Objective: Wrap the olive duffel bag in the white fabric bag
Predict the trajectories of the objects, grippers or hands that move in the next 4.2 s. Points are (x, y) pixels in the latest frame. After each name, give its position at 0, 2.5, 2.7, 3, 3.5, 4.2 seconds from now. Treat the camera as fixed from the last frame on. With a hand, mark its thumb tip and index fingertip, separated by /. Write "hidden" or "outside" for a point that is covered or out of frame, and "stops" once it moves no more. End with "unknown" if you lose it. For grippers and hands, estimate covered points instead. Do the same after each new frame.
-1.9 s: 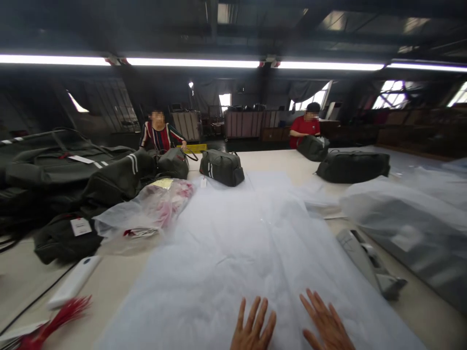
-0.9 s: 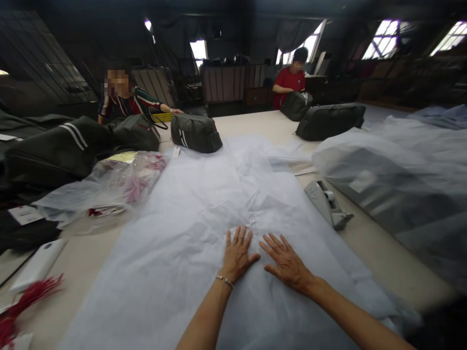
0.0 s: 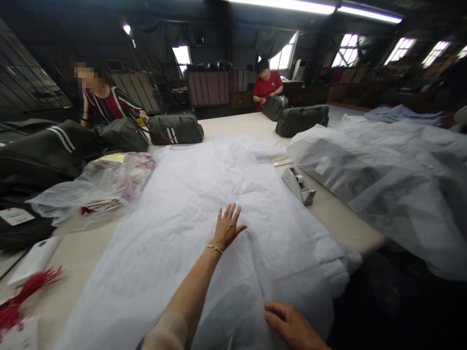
white fabric bag: (215, 243) (218, 247) (220, 244) (219, 234) (217, 219) (222, 221)
right hand: (264, 313)/(266, 326) (240, 296)/(230, 268) (240, 296)/(229, 268) (243, 245)/(237, 231) (224, 205)/(223, 194) (263, 290)/(252, 274)

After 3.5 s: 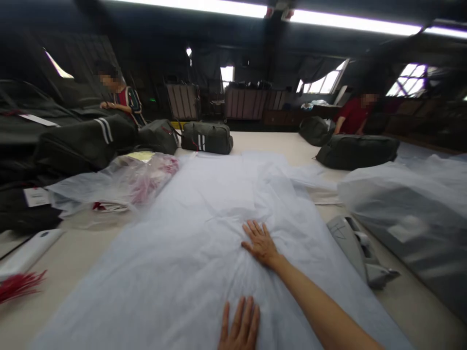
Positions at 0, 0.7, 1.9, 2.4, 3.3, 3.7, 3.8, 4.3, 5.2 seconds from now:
white fabric bag: (230, 258) (233, 267) (233, 259) stops
left hand: (257, 333)/(261, 311) (261, 297)/(258, 267) (259, 293)/(257, 266) (264, 298)/(258, 267) (265, 299)/(259, 267) (266, 299)/(259, 266) (266, 300)/(259, 266) (266, 299)/(259, 268) (260, 298)/(258, 266)
right hand: (242, 243)/(243, 227) outside (402, 278)/(403, 288) outside outside outside outside outside unknown

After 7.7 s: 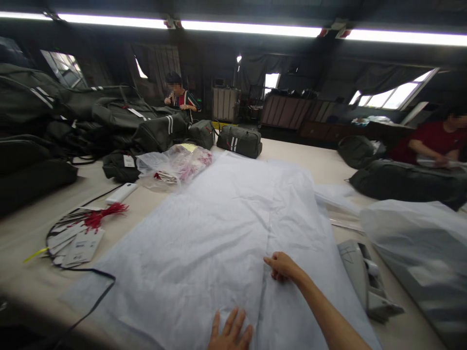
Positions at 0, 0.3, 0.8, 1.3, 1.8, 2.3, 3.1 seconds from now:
left hand: (240, 337)/(249, 328) (250, 323)/(255, 307) (268, 301)/(273, 291) (264, 280)/(268, 265) (249, 251)/(256, 252) (251, 258)/(247, 260) (260, 278)/(263, 270)
right hand: (265, 259)/(270, 265) (280, 259)/(278, 272) (285, 268)/(279, 283) (283, 251)/(279, 255) (271, 247)/(267, 250) (264, 263)/(262, 258) (273, 267)/(278, 264)

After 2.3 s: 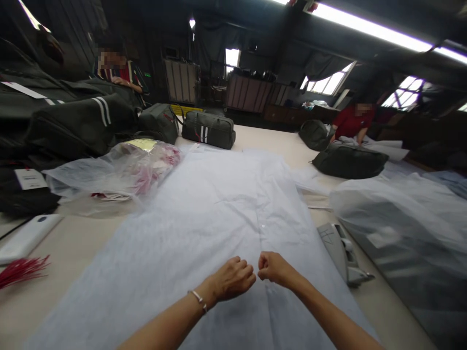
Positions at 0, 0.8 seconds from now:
left hand: (251, 278)/(247, 282) (259, 288)/(260, 277)
right hand: (265, 278)/(262, 271) (271, 272)/(275, 267)

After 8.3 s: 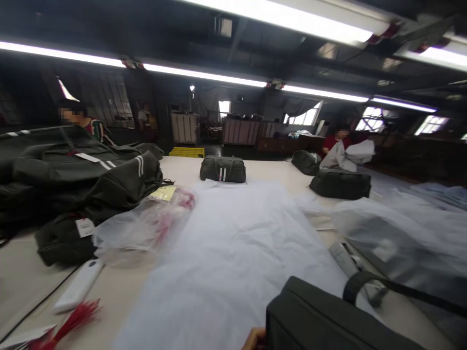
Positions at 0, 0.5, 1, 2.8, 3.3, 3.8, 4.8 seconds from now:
olive duffel bag with white stripes: hidden hidden (255, 249) (261, 251) (235, 247) (242, 251) (253, 287)

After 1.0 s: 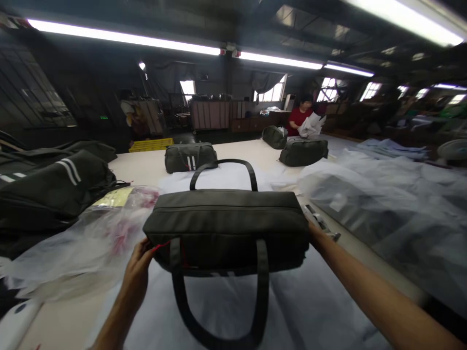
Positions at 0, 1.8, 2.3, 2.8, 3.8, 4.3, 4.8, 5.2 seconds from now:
olive duffel bag with white stripes: (226, 233) (236, 232) (211, 235) (218, 237) (231, 267) (228, 242) (225, 241) (215, 245)
left hand: (156, 243)/(155, 234) (157, 259)/(161, 246) unknown
right hand: (292, 201)/(282, 205) (285, 221)/(284, 212) (275, 245)/(274, 233) (278, 221)/(271, 220) unknown

